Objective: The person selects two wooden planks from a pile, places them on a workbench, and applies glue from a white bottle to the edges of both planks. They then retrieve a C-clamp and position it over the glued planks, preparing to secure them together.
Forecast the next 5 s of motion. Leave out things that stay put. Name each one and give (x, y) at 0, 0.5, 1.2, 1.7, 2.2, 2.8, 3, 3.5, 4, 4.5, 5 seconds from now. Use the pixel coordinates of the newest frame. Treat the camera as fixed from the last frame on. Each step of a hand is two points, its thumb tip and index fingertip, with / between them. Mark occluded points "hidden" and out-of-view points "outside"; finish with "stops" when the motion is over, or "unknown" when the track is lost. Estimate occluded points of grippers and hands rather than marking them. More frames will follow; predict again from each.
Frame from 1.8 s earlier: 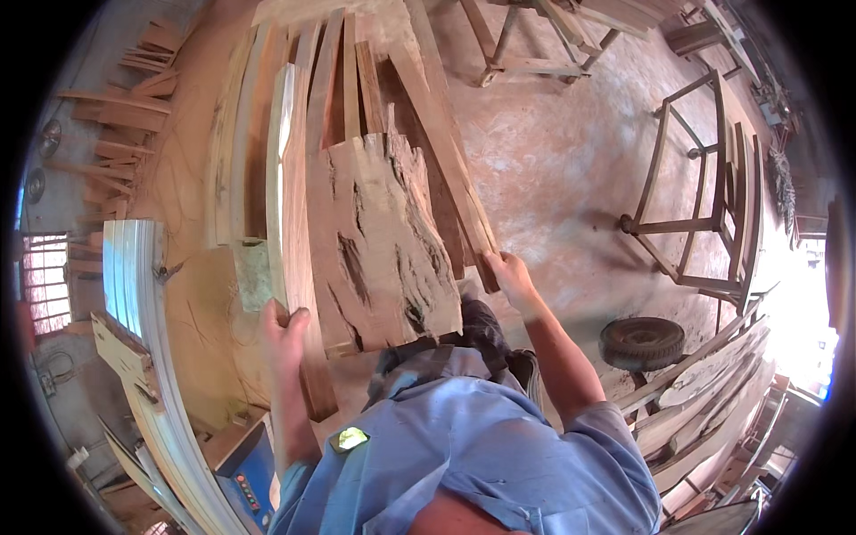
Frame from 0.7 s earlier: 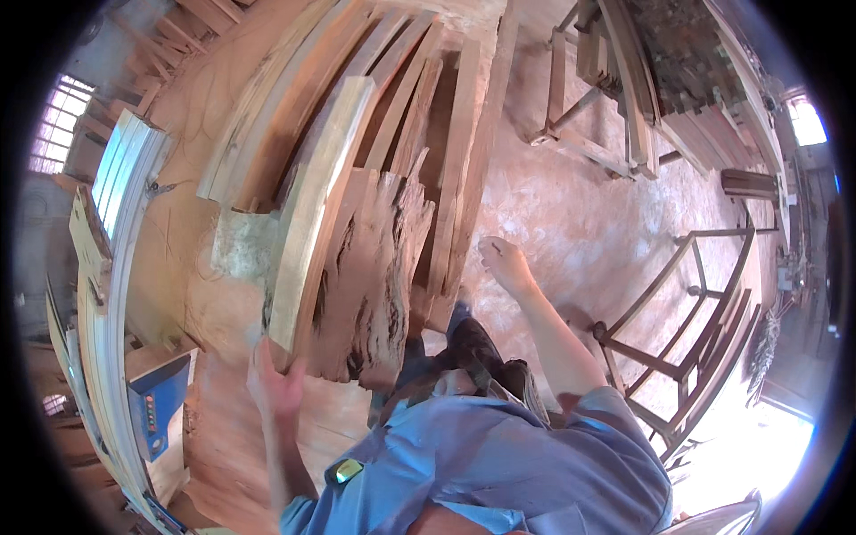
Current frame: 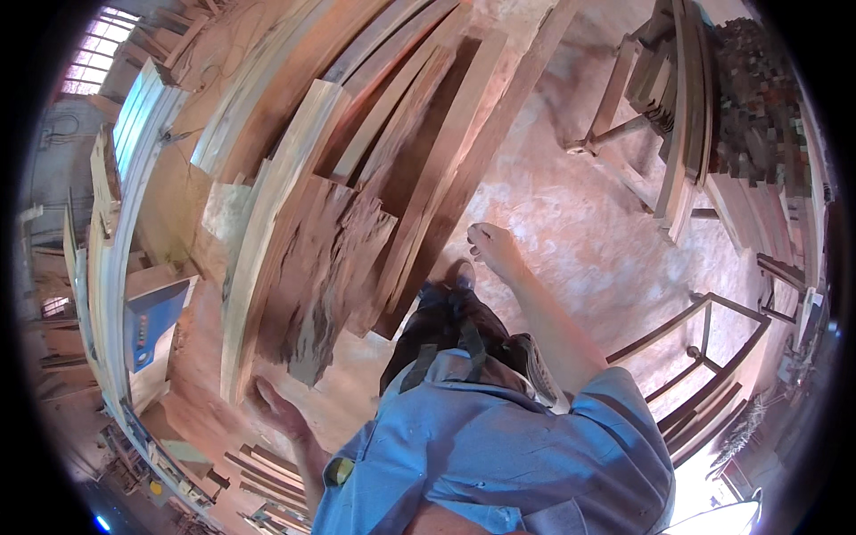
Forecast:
long grey wooden beam: (388, 56) (388, 56) (388, 56) (388, 56) (388, 56) (388, 56) (388, 56) (376, 72) (375, 67) (367, 58) (375, 4)
left hand: (261, 382)/(250, 376) (276, 370)/(295, 348) (315, 413)/(341, 393) (309, 373)/(314, 352) (301, 350)/(305, 331) (374, 343)/(379, 355) (416, 301)/(398, 319) (462, 203)/(420, 207) (455, 211)/(422, 213) stops
right hand: (471, 229)/(467, 234) (460, 198)/(466, 207) (460, 155)/(458, 147) (406, 170)/(409, 150) (410, 162)/(401, 144) (426, 117)/(408, 98) (456, 48)/(445, 34) (480, 7)/outside (466, 7)/outside (457, 3)/outside (380, 86)/(347, 66)

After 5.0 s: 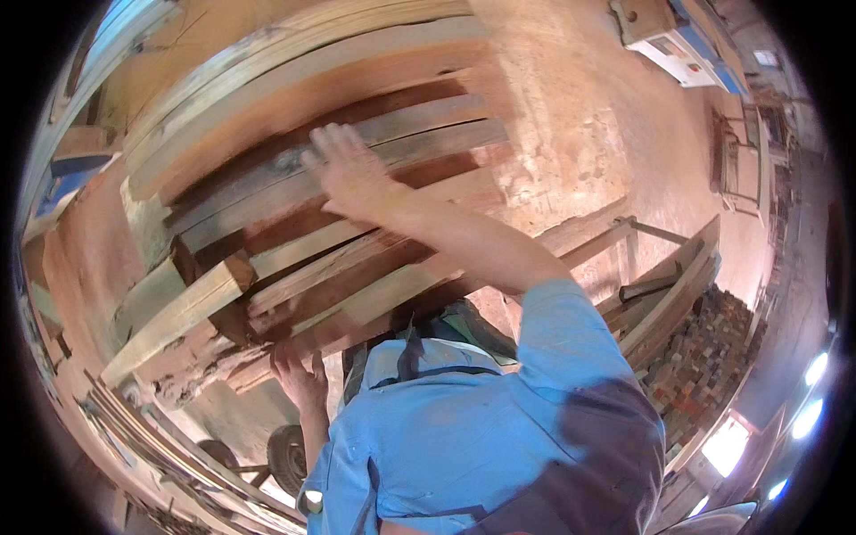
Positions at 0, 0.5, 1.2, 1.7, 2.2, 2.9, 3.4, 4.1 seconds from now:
brown plank with cracked edge: (364, 309) (364, 309) (364, 309) (364, 309) (364, 309) (364, 309) (357, 312) (346, 314)
long grey wooden beam: (341, 178) (341, 178) (317, 172) (335, 164) (343, 158) (340, 163) stops
long dark grey knotted beam: (314, 151) (322, 153) (316, 144) (323, 135) stops
right hand: (326, 201)/(310, 153) (315, 198)/(297, 152) (346, 176)/(325, 127) (352, 193)/(340, 155) (494, 121)/(514, 100) (493, 124)/(505, 108) (413, 294)/(402, 264) (379, 311)/(365, 291)

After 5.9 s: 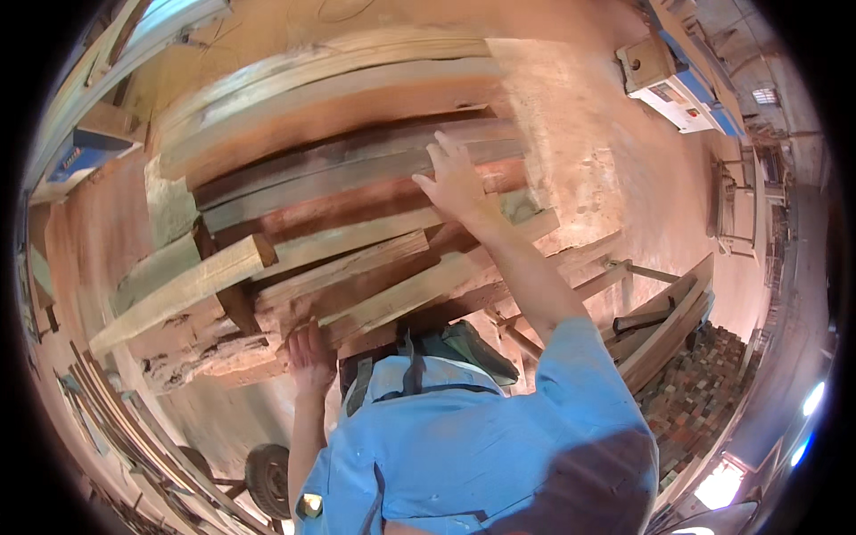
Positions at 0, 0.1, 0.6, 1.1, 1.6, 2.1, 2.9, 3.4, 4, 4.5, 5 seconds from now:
right hand: (419, 177)/(434, 146) (419, 167)/(434, 136) (429, 183)/(436, 153) (373, 199)/(375, 155) (354, 218)/(355, 205) (426, 153)/(430, 145) (435, 203)/(435, 193) (440, 231)/(441, 219) (404, 321)/(400, 314) (398, 319)/(400, 312) (391, 318)/(394, 312)

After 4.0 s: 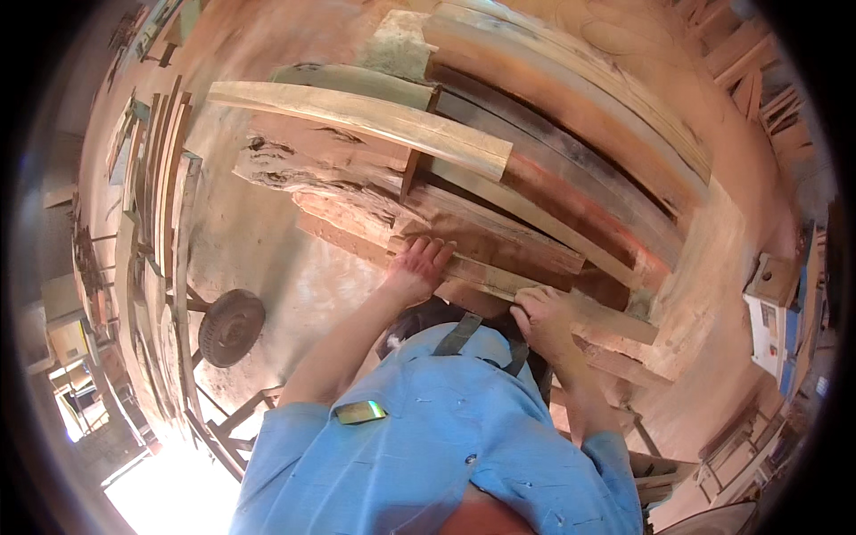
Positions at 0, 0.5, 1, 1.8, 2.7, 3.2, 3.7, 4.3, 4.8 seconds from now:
left hand: (438, 270)/(450, 243) (441, 276)/(452, 241) (435, 274)/(447, 242) (435, 277)/(446, 246) (296, 342)/(303, 330) (187, 491)/(189, 483) (136, 448)/(181, 446) (154, 322)/(171, 318) (318, 116)/(328, 74)
right hand: (519, 308)/(521, 300) (514, 302)/(518, 298) (509, 298)/(512, 295) (529, 294)/(530, 284) (548, 242)/(555, 217) (546, 294)/(560, 278) (534, 308)/(549, 294) (540, 317)/(554, 304) (551, 325)/(570, 304)

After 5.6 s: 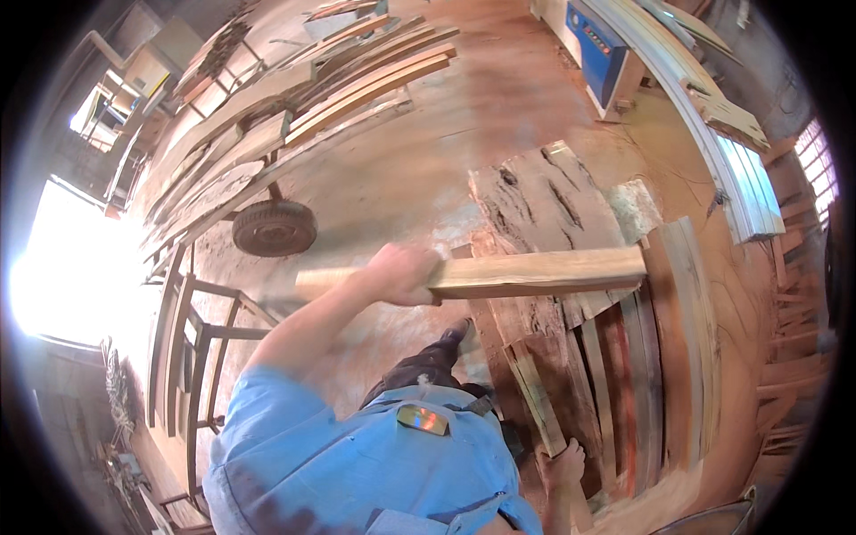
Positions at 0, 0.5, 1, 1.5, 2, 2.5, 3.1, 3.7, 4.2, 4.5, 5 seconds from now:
pale squared wooden plank: (471, 277) (391, 252) (344, 257) (301, 283) (284, 274) (297, 300) (254, 374) (257, 441) (243, 477) (242, 496) (253, 513)
brown plank with cracked edge: (551, 428) (518, 421) (471, 279) (395, 171) (376, 173) (340, 186) (249, 263) (202, 327) (180, 393) (176, 421) (168, 443)
left hand: (437, 302)/(428, 271) (364, 294)/(351, 279) (319, 295)/(311, 288) (292, 317)/(284, 317) (287, 302)/(281, 305) (292, 320)/(291, 332) (263, 381)/(267, 396) (259, 432)/(262, 450) (230, 478)/(241, 477) (229, 497)/(241, 495) (238, 511)/(254, 517)
right hand: (544, 450)/(571, 445) (508, 451)/(530, 445) (450, 328)/(469, 310) (390, 209)/(406, 196) (377, 199)/(400, 193) (356, 208)/(368, 195) (262, 262)/(266, 248) (207, 317)/(209, 307) (179, 387)/(182, 376) (172, 413)/(176, 402) (167, 443)/(163, 429)

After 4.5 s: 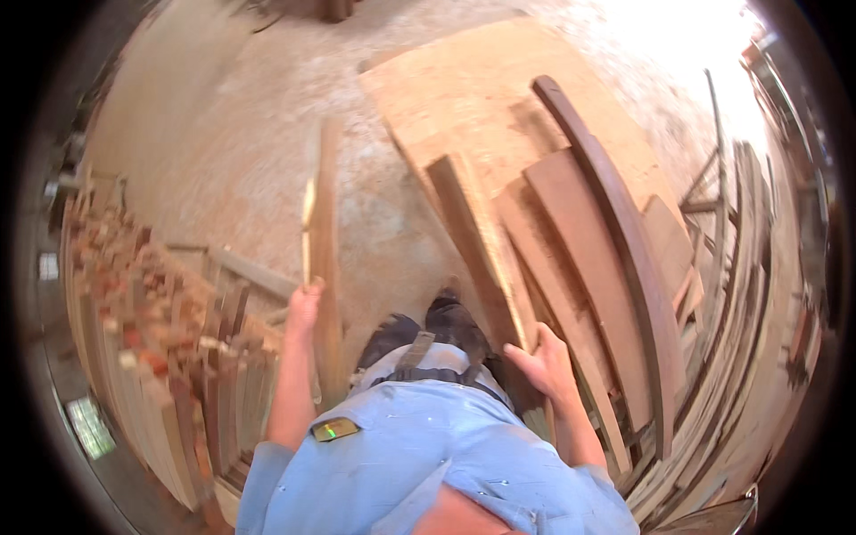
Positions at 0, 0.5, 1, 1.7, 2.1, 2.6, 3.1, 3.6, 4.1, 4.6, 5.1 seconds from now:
pale squared wooden plank: (324, 261) (305, 176) (266, 165) (220, 137) (195, 119) (168, 103) (158, 91) (149, 73) (154, 54) (152, 38) (162, 29)
brown plank with cracked edge: (498, 281) (463, 166) (352, 55) (273, 18) (261, 25) (232, 31) (203, 23) (196, 20) (193, 9) (195, 0) outside
left hand: (317, 280)/(323, 287) (305, 178)/(295, 198) (264, 162)/(259, 181) (224, 131)/(224, 146) (199, 114)/(199, 126) (169, 99)/(170, 109) (157, 90)/(157, 99) (150, 69)/(150, 77) (152, 53)/(151, 60) (152, 37)/(151, 43) (163, 26)/(162, 32)
right hand: (509, 351)/(528, 337) (459, 230)/(499, 215) (336, 75)/(367, 75) (275, 20)/(292, 15) (261, 26)/(274, 21) (228, 33)/(239, 31) (197, 28)/(208, 24) (190, 24)/(197, 22) (187, 13)/(194, 10) (190, 3)/(197, 1) outside

